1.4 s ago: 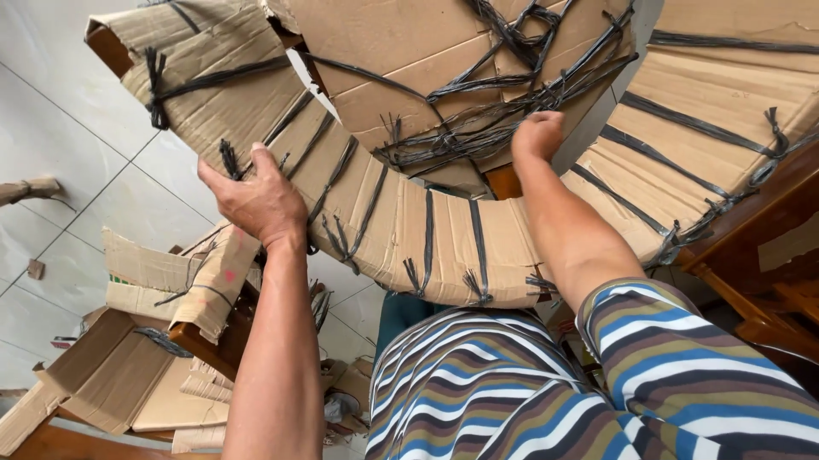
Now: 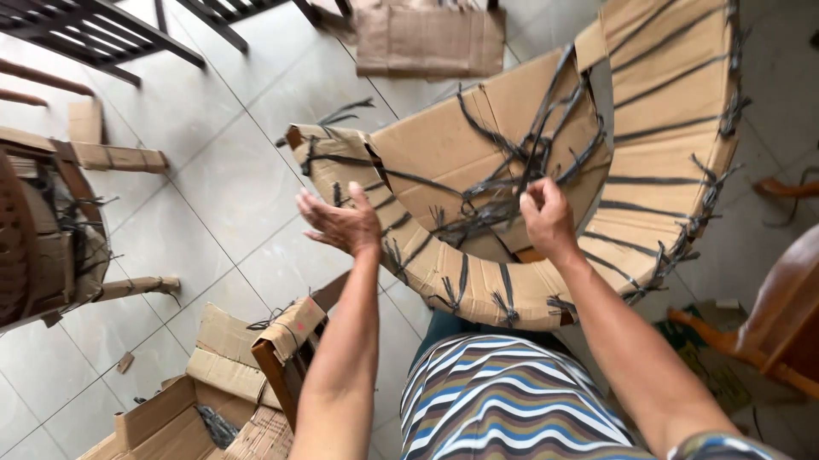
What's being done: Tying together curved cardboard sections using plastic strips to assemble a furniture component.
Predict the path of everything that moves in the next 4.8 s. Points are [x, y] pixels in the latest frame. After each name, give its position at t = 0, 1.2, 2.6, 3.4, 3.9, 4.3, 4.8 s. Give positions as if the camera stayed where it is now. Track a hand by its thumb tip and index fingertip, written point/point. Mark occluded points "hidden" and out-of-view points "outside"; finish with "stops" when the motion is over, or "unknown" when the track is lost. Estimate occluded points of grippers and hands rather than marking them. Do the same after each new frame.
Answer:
black plastic tying strip: [505, 198] [493, 245] [502, 279] [571, 235] [661, 246] [668, 264] [717, 293]
left hand: [357, 190]/[309, 196] [338, 251]/[363, 247] [545, 279]/[563, 266] [384, 277]/[408, 273] [561, 287]/[547, 264] [595, 315]/[595, 329] [519, 342]/[521, 358]
right hand: [527, 197]/[529, 193] [647, 236]/[645, 250] [558, 285]/[544, 257] [710, 195]/[695, 209] [712, 230]/[694, 248] [747, 230]/[736, 254] outside

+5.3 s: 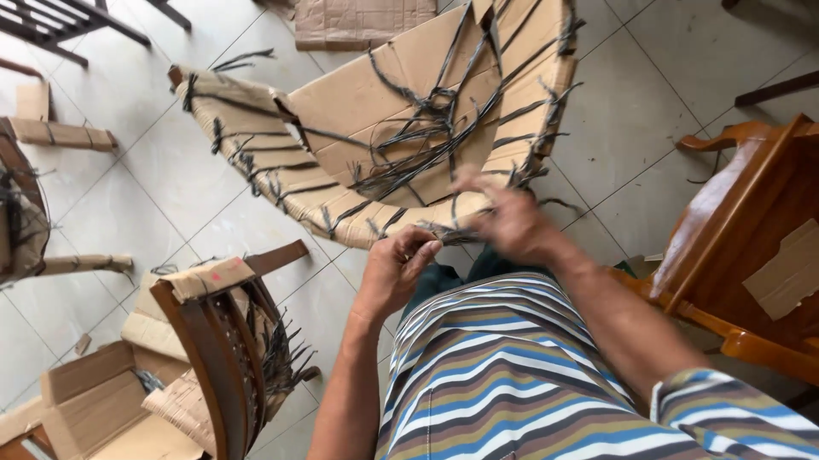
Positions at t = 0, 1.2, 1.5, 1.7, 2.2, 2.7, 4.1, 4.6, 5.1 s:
black plastic tying strip: [458, 235] [607, 86] [485, 143] [500, 109] [493, 101] [606, 57] [588, 56] [602, 43] [592, 39]
left hand: [436, 241]/[435, 241] [496, 91]/[499, 101] [476, 95]/[477, 104] [491, 104]/[493, 114] [499, 85]/[504, 88] [529, 22]/[533, 28] [591, 42]/[590, 55] [610, 28]/[611, 44] [584, 57]/[584, 57]
right hand: [494, 199]/[493, 164] [611, 118]/[604, 119] [541, 125]/[539, 129] [529, 135]/[527, 137] [549, 133]/[547, 132] [626, 81]/[617, 97] [599, 50]/[602, 54] [601, 50]/[613, 46] [609, 41]/[624, 40]

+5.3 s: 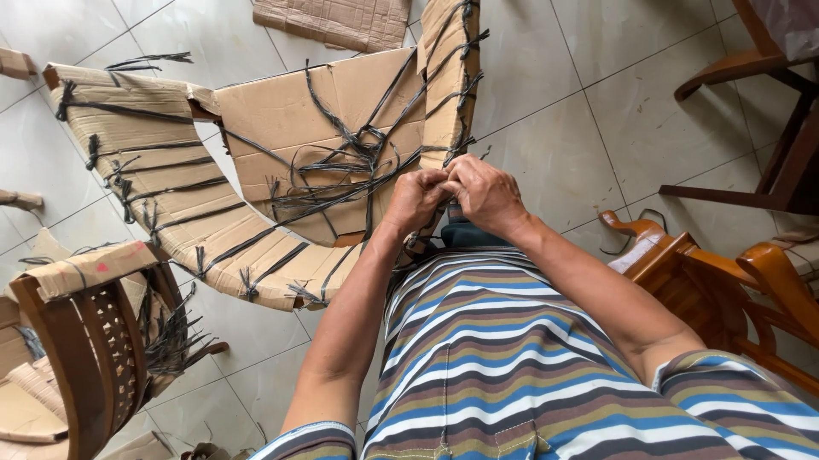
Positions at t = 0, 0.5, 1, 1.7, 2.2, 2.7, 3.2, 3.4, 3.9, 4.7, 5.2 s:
black plastic tying strip: [447, 172] [449, 167] [450, 169] [444, 169] [439, 186] [446, 183] [457, 189] [465, 185] [450, 170] [447, 170] [456, 175]
left hand: [454, 181]/[457, 176] [451, 178]/[455, 182] [451, 176]/[448, 185] [442, 159]/[441, 171] [428, 171]/[427, 152] [444, 188]/[436, 190] [444, 185]/[434, 192] [451, 176]/[456, 179] stops
right hand: [444, 185]/[457, 185] [451, 177]/[453, 163] [467, 183]/[464, 172] [449, 184]/[444, 183] [446, 192]/[439, 191] [449, 183]/[443, 182] [481, 188]/[480, 197] [495, 189]/[491, 201] [469, 155]/[466, 173] [456, 171]/[450, 172] [466, 174]/[461, 178]

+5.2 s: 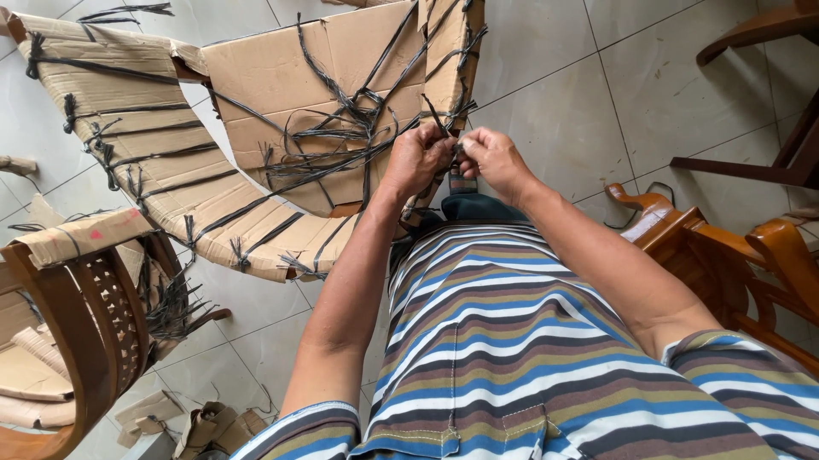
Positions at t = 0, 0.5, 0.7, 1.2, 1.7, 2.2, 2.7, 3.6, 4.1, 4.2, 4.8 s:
black plastic tying strip: [453, 143] [446, 136] [448, 135] [446, 137] [443, 136] [440, 135] [441, 140] [440, 146] [431, 141] stops
left hand: [453, 144]/[452, 145] [448, 138]/[447, 147] [448, 137]/[446, 144] [445, 135]/[445, 138] [443, 154]/[434, 121] [442, 149]/[432, 119] [437, 152]/[437, 131] [440, 156]/[437, 157] [402, 184]/[390, 169] [373, 204]/[363, 195] [333, 220]/[334, 229]
right hand: [463, 142]/[458, 147] [448, 143]/[449, 142] [444, 141]/[445, 146] [456, 140]/[450, 137] [450, 140]/[445, 137] [447, 146]/[440, 139] [446, 148]/[445, 150] [445, 150]/[443, 149] [501, 146]/[500, 146] [530, 156]/[530, 156] [496, 119]/[492, 120]

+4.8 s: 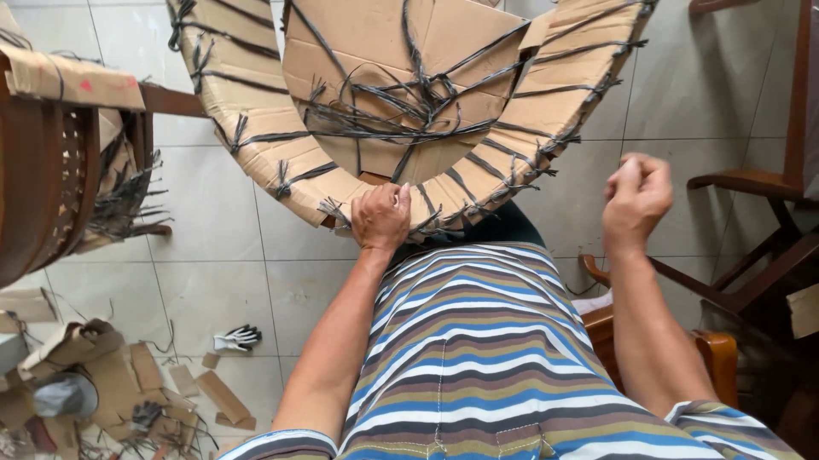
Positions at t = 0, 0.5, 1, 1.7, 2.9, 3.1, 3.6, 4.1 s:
black plastic tying strip: hidden [412, 123] [421, 135] [423, 131] [410, 220] [450, 222] [533, 252] [539, 222]
left hand: [406, 187]/[399, 196] [401, 180]/[397, 189] [389, 172]/[388, 183] [396, 179]/[394, 185] [343, 182]/[371, 191] [343, 182]/[367, 189] [398, 186]/[414, 193] [531, 183]/[536, 198]
right hand: [623, 164]/[616, 163] [463, 93]/[461, 95] [457, 119]/[462, 118] [460, 114]/[458, 112] [470, 233]/[460, 246] [533, 239]/[522, 253] [634, 278]/[631, 281] [566, 249]/[544, 241]

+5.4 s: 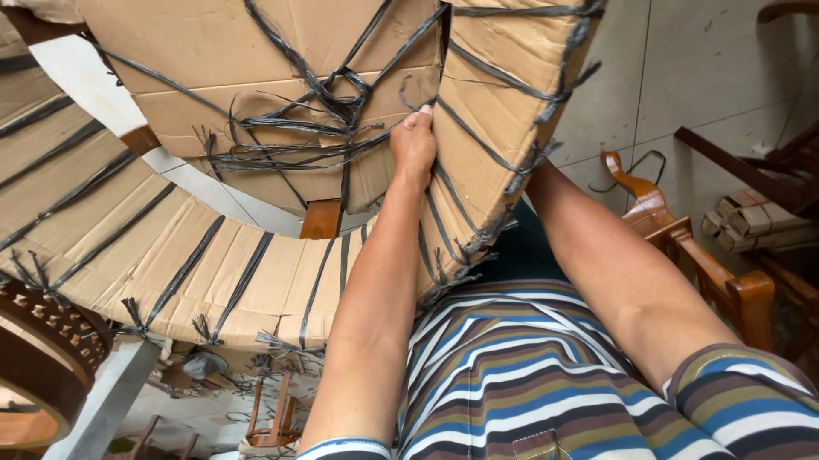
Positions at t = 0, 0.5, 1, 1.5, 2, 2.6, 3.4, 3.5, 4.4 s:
black plastic tying strip: [412, 100] [543, 185] [536, 249] [545, 215] [519, 239] [512, 247] [508, 217] [505, 215] [500, 243]
left hand: [429, 110]/[437, 114] [369, 175]/[391, 175] [453, 259]/[457, 252] [524, 224]/[522, 220] [524, 242]/[535, 223] [505, 239]/[512, 234] [504, 213]/[504, 209] [502, 215]/[502, 213] [491, 242]/[486, 231]
right hand: [497, 152]/[494, 162] [559, 182]/[548, 192] [565, 240]/[563, 236] [555, 242]/[547, 236] [526, 253]/[533, 249] [533, 255]/[531, 246] [522, 238]/[519, 226] [510, 247]/[513, 230] [507, 247]/[494, 242]

